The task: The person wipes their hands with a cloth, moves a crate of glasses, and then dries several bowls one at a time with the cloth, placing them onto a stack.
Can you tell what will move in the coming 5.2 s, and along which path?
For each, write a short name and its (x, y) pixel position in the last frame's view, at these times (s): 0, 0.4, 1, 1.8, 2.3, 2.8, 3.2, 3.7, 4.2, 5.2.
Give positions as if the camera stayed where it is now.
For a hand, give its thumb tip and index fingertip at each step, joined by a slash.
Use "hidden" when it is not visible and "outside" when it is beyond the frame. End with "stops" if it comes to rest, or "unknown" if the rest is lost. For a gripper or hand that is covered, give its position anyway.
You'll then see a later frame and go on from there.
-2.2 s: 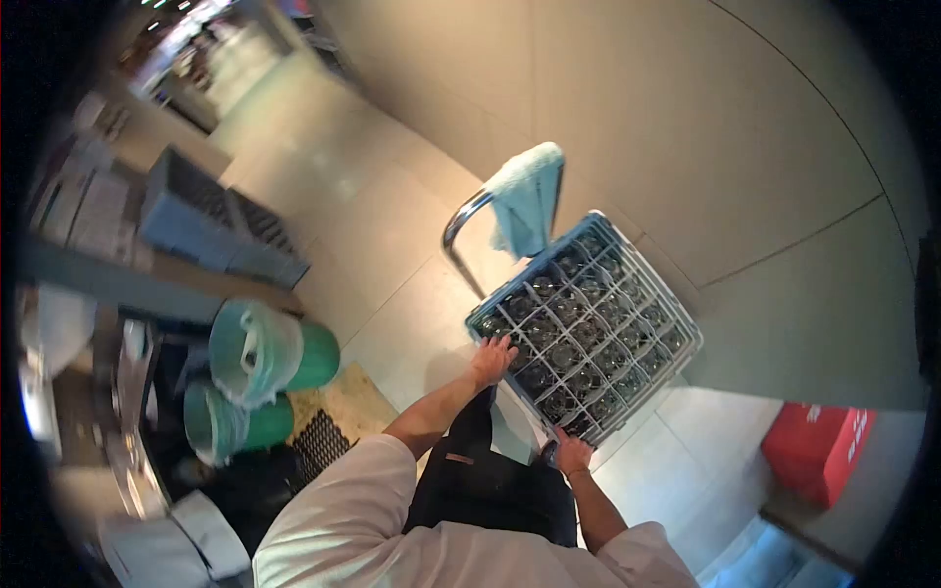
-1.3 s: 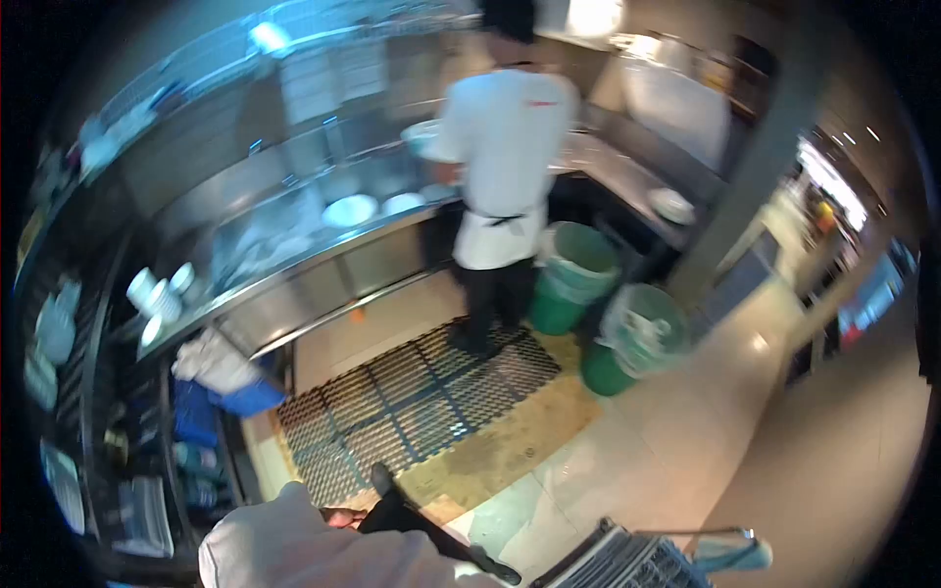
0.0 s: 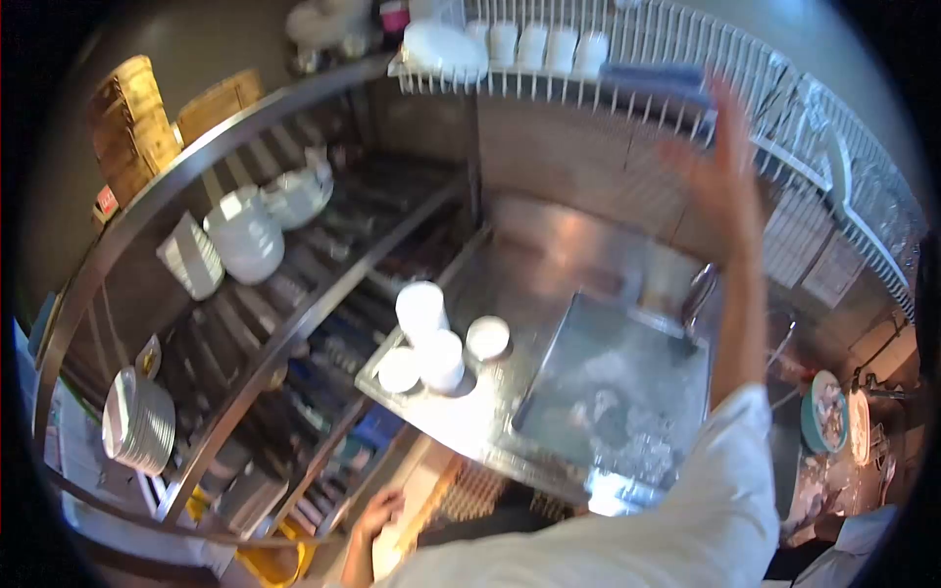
grey-blue cloth: (656, 81) (616, 275) (533, 472) (528, 515) (473, 487) (281, 539) (272, 543) (282, 572) (297, 587) (370, 521)

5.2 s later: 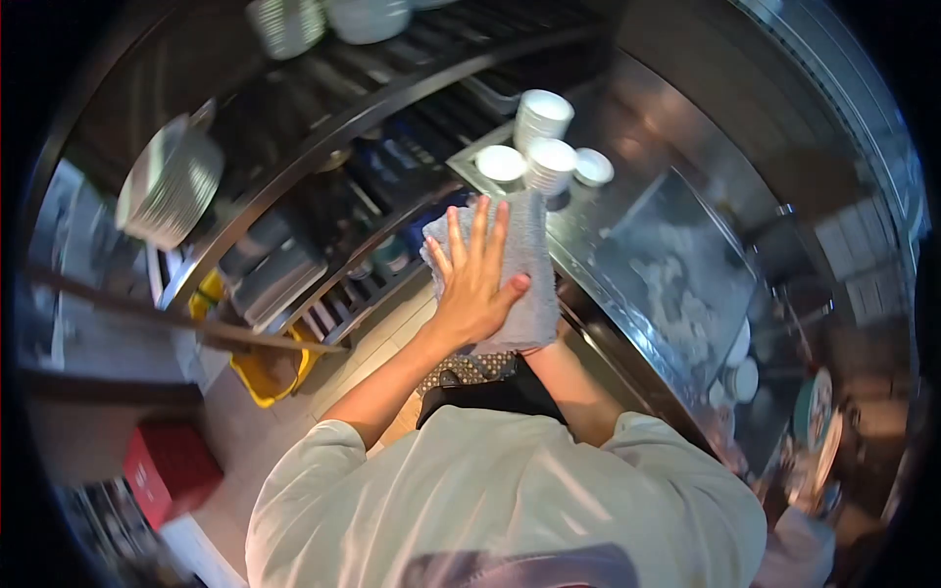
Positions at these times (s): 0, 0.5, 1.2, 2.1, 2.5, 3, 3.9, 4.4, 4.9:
grey-blue cloth: (515, 272) (659, 322) (699, 294) (667, 216) (647, 199) (629, 192) (653, 189) (659, 252) (693, 225)
small white bowl: (593, 168) (593, 168) (617, 165) (668, 188) (654, 172) (639, 157) (642, 154) (644, 153) (689, 184)
left hand: (538, 274)/(506, 204) (657, 305)/(667, 257) (621, 174)/(619, 172) (672, 173)/(682, 195) (652, 158)/(663, 171) (640, 143)/(652, 161) (646, 186)/(649, 188) (641, 174)/(634, 172) (668, 208)/(667, 208)
right hand: (527, 256)/(508, 232) (696, 295)/(659, 279) (749, 319)/(734, 292) (668, 226)/(672, 210) (642, 199)/(647, 188) (628, 195)/(639, 186) (650, 192)/(664, 171) (692, 256)/(677, 245) (684, 223)/(678, 218)

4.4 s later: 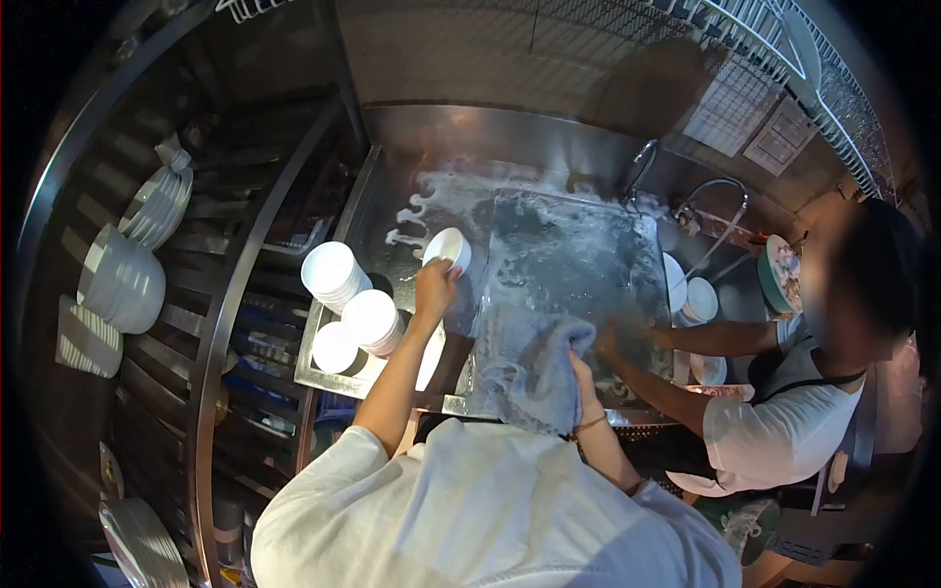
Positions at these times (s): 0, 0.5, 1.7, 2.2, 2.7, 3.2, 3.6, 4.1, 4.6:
grey-blue cloth: (529, 367) (548, 312) (489, 381) (515, 339) (591, 346) (563, 351) (567, 356) (608, 363) (589, 350)
small white bowl: (447, 251) (508, 316) hidden (495, 314) (433, 258) stops
left hand: (462, 266)/(454, 269) (502, 346)/(502, 344) (473, 331)/(489, 327) (490, 336)/(488, 337) (454, 279)/(450, 273) (560, 357)/(560, 332) (557, 356)/(563, 325) (568, 310)/(584, 296) (493, 260)/(556, 266)
right hand: (567, 343)/(544, 341) (535, 325)/(527, 313) (484, 369)/(478, 358) (531, 328)/(527, 318) (632, 337)/(607, 326) (575, 333)/(561, 321) (586, 347)/(589, 322) (662, 388)/(652, 354) (664, 341)/(642, 323)

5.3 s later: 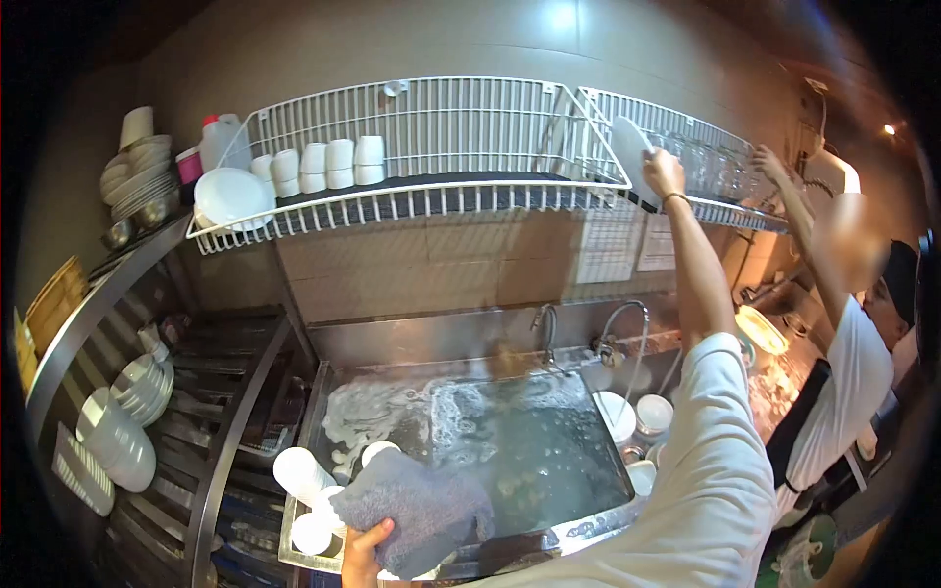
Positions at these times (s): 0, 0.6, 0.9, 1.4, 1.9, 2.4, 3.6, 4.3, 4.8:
grey-blue cloth: (415, 509) (327, 514) (282, 560) (248, 558) (283, 523) outside hidden hidden hidden
white plate: (634, 159) (306, 107) (208, 160) (204, 194) (229, 207) (229, 207) hidden hidden hidden
left hand: (394, 523)/(381, 486) (306, 536)/(307, 501) (268, 573)/(265, 544) (228, 573)/(238, 551) (257, 552)/(272, 511) outside/(478, 574) unknown
right hand: (647, 151)/(653, 149) (331, 110)/(326, 96) (225, 176)/(226, 165) (200, 210)/(235, 188) (322, 518)/(316, 507) outside unknown

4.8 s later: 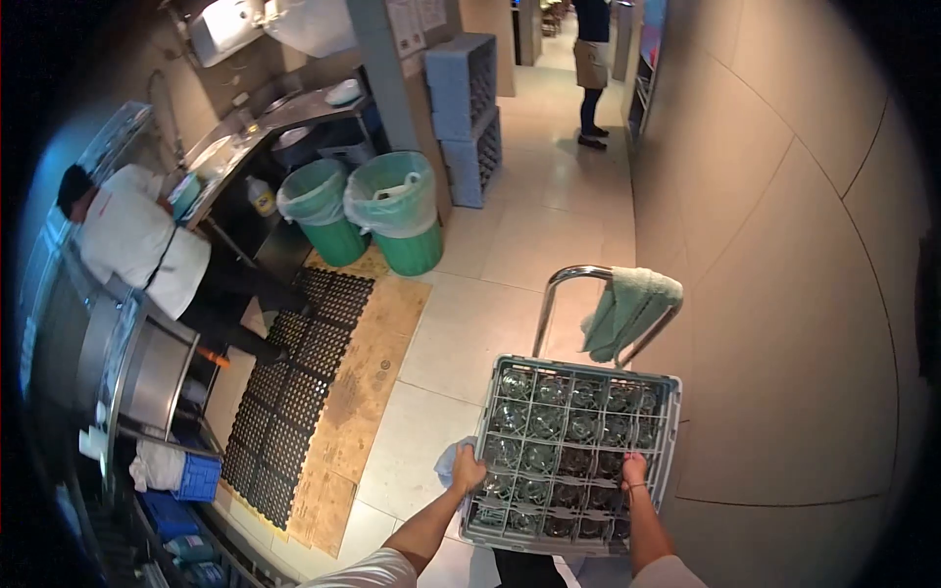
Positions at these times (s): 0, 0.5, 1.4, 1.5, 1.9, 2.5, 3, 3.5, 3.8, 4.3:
grey-blue cloth: (451, 463) outside hidden hidden hidden hidden outside outside outside outside
grey crate of glasses: (573, 453) (479, 572) outside outside outside outside outside outside outside outside
left hand: (484, 457)/(475, 448) (364, 580)/(354, 571) unknown
right hand: (628, 456)/(624, 454) (561, 544)/(556, 543) outside outside outside outside outside outside outside outside

